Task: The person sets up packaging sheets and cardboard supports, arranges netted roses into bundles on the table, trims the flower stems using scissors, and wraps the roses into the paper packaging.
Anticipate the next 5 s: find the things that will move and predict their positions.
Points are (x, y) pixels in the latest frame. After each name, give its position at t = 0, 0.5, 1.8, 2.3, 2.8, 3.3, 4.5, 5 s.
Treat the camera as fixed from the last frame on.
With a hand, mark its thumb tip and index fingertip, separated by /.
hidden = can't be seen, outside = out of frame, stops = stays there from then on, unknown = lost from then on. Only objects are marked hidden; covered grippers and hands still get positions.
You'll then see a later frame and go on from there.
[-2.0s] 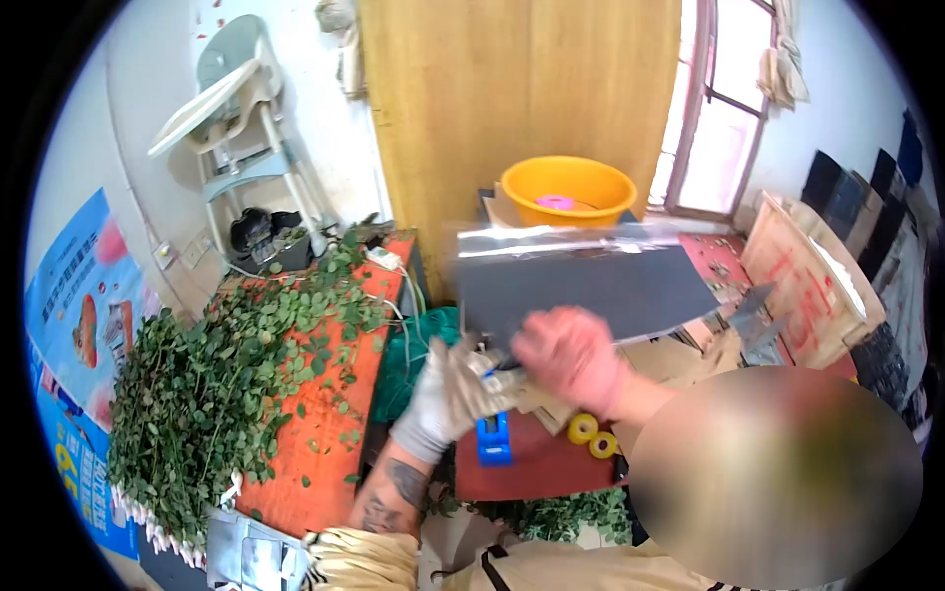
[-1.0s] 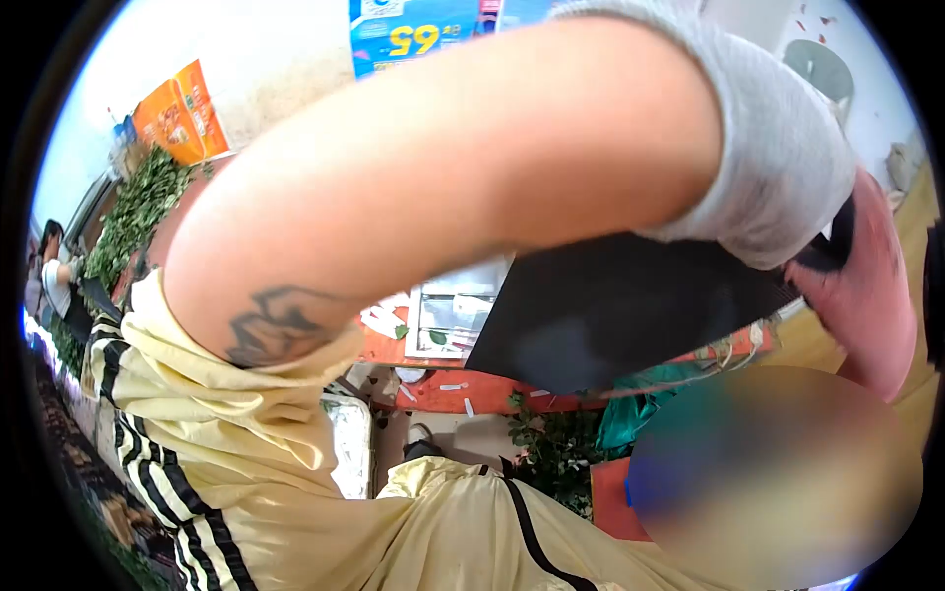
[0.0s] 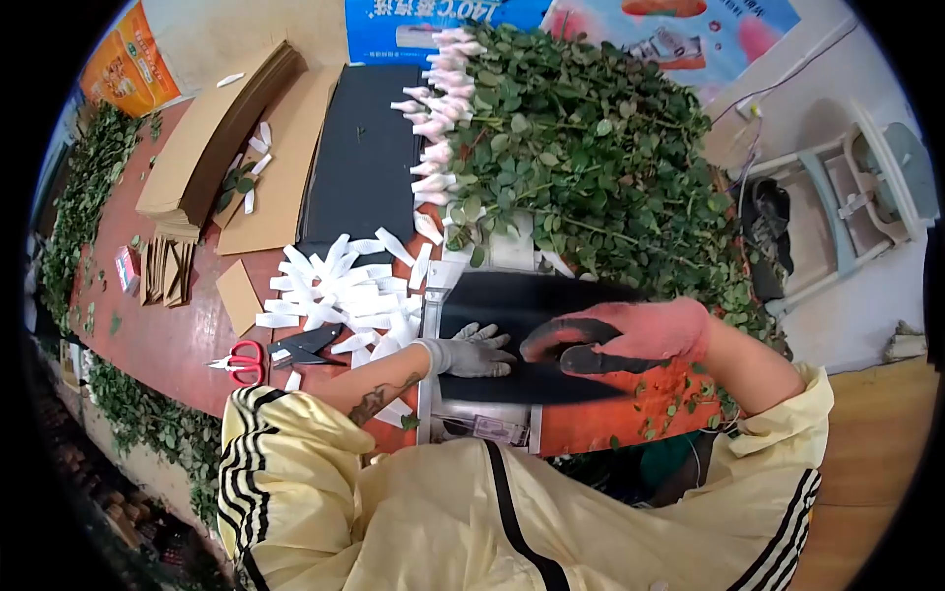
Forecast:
black corrugated wrapping sheet: (532, 337) (502, 377) (506, 388) (490, 386) (494, 382) (488, 373) (491, 399) (491, 399)
small brown cardboard piece: (238, 297) (238, 297) (514, 351) (478, 350) (470, 347) (463, 345) (461, 327) (461, 327)
bunch of netted pink roses: hidden hidden hidden hidden hidden hidden (530, 112) (526, 87)
left hand: (504, 371)/(510, 354) (377, 323)/(381, 326) (430, 387)/(446, 369) (420, 387)/(434, 375) (417, 393)/(433, 379) (445, 383)/(464, 345) (449, 137)/(428, 107) (449, 139)/(442, 113)
right hand: (573, 359)/(533, 339) (489, 370)/(468, 342) (535, 342)/(535, 358) (493, 351)/(483, 358) (487, 347)/(485, 353) (542, 343)/(547, 339) (521, 106)/(518, 97) (516, 89)/(509, 79)

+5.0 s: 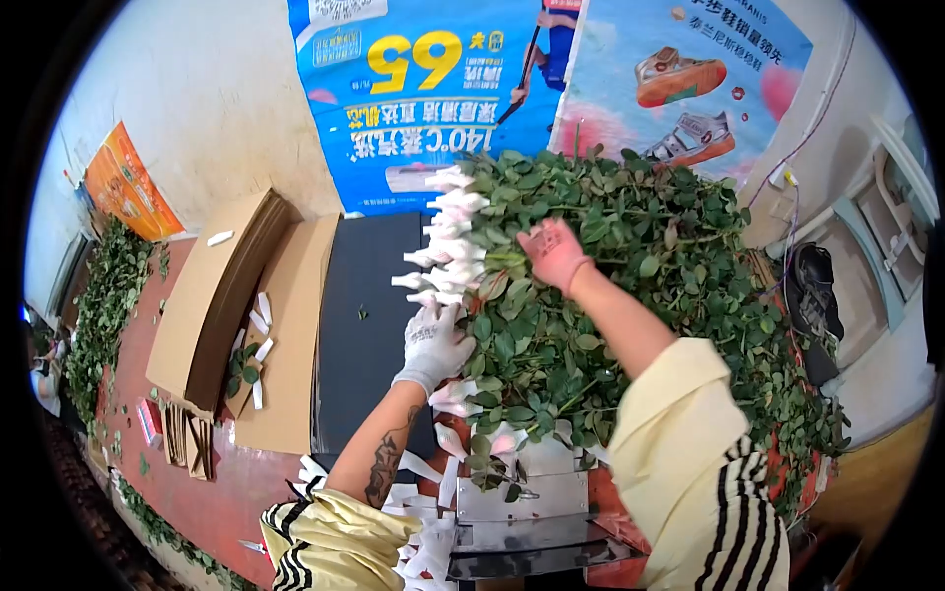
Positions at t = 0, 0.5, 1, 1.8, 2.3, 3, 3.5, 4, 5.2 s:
bunch of netted pink roses: (549, 248) (561, 229) (925, 248) outside (573, 566) (578, 570) (594, 566) (592, 570) (572, 565)
left hand: (467, 340)/(455, 304) (477, 357)/(466, 312) (502, 364)/(496, 319) outside outside/(492, 555) (510, 585)/(527, 557) (514, 581)/(524, 558) (507, 582)/(524, 554) (459, 575)/(470, 561)
right hand: (538, 254)/(527, 238) (563, 224)/(552, 198) unknown

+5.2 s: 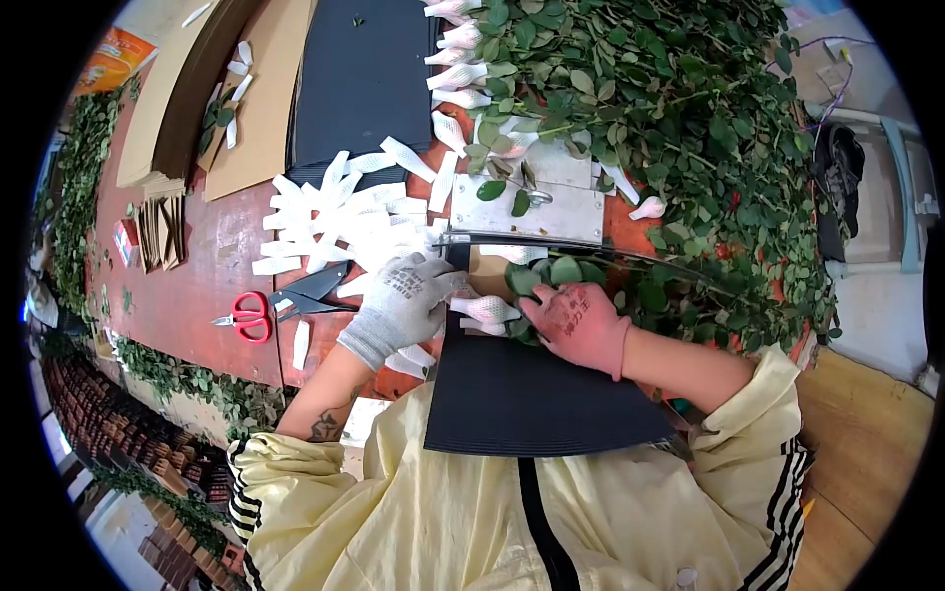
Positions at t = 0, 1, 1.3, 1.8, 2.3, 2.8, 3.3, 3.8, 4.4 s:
bunch of netted pink roses: (583, 300) (590, 296) (593, 303) (601, 301) (597, 298) (597, 299) (603, 300) (601, 297) (625, 306)
single long-stemmed rose: hidden hidden hidden hidden hidden hidden hidden (612, 321) (889, 381)
left hand: (447, 300)/(462, 281) (461, 312)/(459, 289) (473, 327)/(481, 298) (481, 313)/(481, 289) (484, 290)/(480, 270) (486, 299)/(491, 279) (465, 319)/(474, 294) (497, 339)/(512, 320) (491, 342)/(502, 318)
right hand: (546, 348)/(530, 307) (547, 326)/(533, 298) (579, 307)/(560, 291) (573, 331)/(558, 299) (569, 335)/(563, 313) (542, 338)/(530, 311) (523, 333)/(512, 301) (595, 332)/(594, 307) (897, 376)/(900, 377)

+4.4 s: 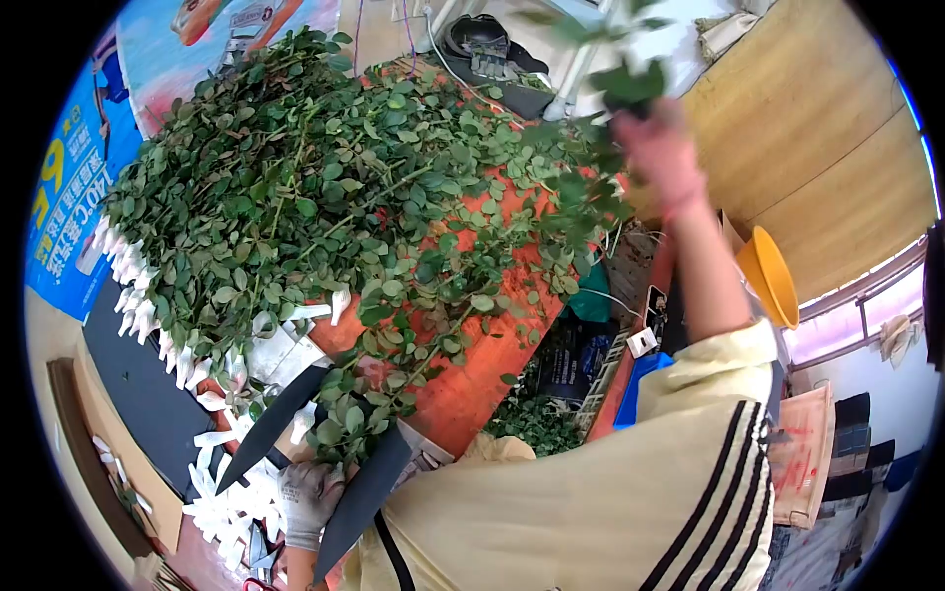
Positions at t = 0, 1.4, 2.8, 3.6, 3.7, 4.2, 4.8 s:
bunch of netted pink roses: (387, 377) (373, 398) (373, 393) (374, 402) (382, 397) (378, 402) (375, 412)
left hand: (340, 488)/(328, 471) (325, 504)/(318, 499) (329, 513)/(331, 499) (289, 506)/(286, 496) (280, 516)/(274, 505) (328, 495)/(322, 475) (326, 497)/(323, 484)
right hand: (610, 112)/(621, 103) (355, 466)/(342, 459) (344, 469)/(317, 459) (336, 457)/(334, 454) (339, 456)/(337, 453) (346, 441)/(327, 436) (342, 421)/(320, 419)

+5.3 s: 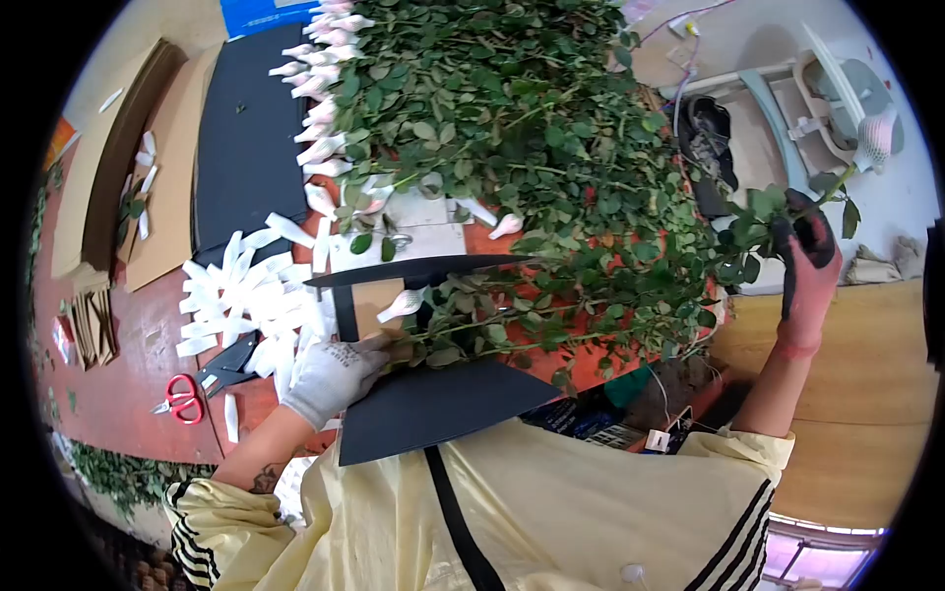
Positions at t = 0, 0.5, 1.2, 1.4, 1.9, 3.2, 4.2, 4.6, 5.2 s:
red-handled scissors: (179, 400) (179, 400) (179, 400) (179, 400) (179, 400) (430, 365) (574, 392) (698, 352) (632, 312)
single long-stemmed netted rose: (768, 225) (792, 275) (761, 207) (724, 186) (569, 160) (545, 265) (545, 265) (555, 265) (544, 271)
left hand: (380, 369)/(388, 357) (386, 373)/(389, 357) (371, 399)/(372, 381) (236, 407)/(227, 391) (144, 412)/(127, 385) (549, 513)/(583, 501) (652, 384)/(660, 378) (541, 257)/(539, 235) (528, 251)/(524, 243)
right hand: (784, 229)/(792, 201) (833, 261)/(833, 255) (822, 217)/(837, 186) (751, 188)/(764, 149) (570, 189)/(561, 136) (610, 520)/(566, 471) (688, 400)/(655, 367) (722, 351)/(715, 328) (679, 292)/(658, 294)

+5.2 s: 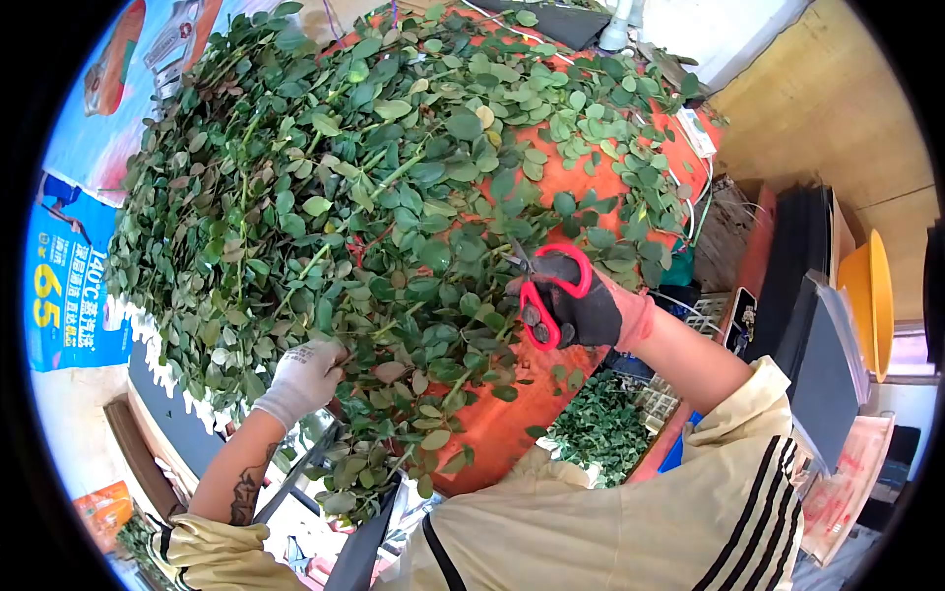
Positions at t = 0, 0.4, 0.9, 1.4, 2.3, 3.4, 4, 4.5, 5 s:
bunch of netted pink roses: (406, 431) (406, 431) (406, 431) (406, 431) (406, 431) (386, 440) (400, 427) (404, 417) (407, 422)
red-handled scissors: (543, 288) (536, 289) (532, 299) (613, 326) (286, 574) (287, 585) stops
single long-stemmed netted rose: (421, 318) (419, 316) (425, 316) (411, 307) (351, 333) (433, 411) (369, 496) stops
left hand: (338, 372)/(336, 360) (336, 374)/(340, 362) (333, 373)/(340, 361) (318, 372)/(315, 338) (285, 567)/(284, 571) (317, 541)/(301, 522) (325, 526)/(317, 513) stops
right hand: (545, 260)/(515, 289) (528, 271)/(516, 297) (521, 301)/(509, 300) (600, 345)/(581, 317) (318, 384)/(308, 370) (438, 429)/(366, 414) (360, 536)/(330, 526) (325, 489)/(308, 474) (369, 509)/(351, 501)

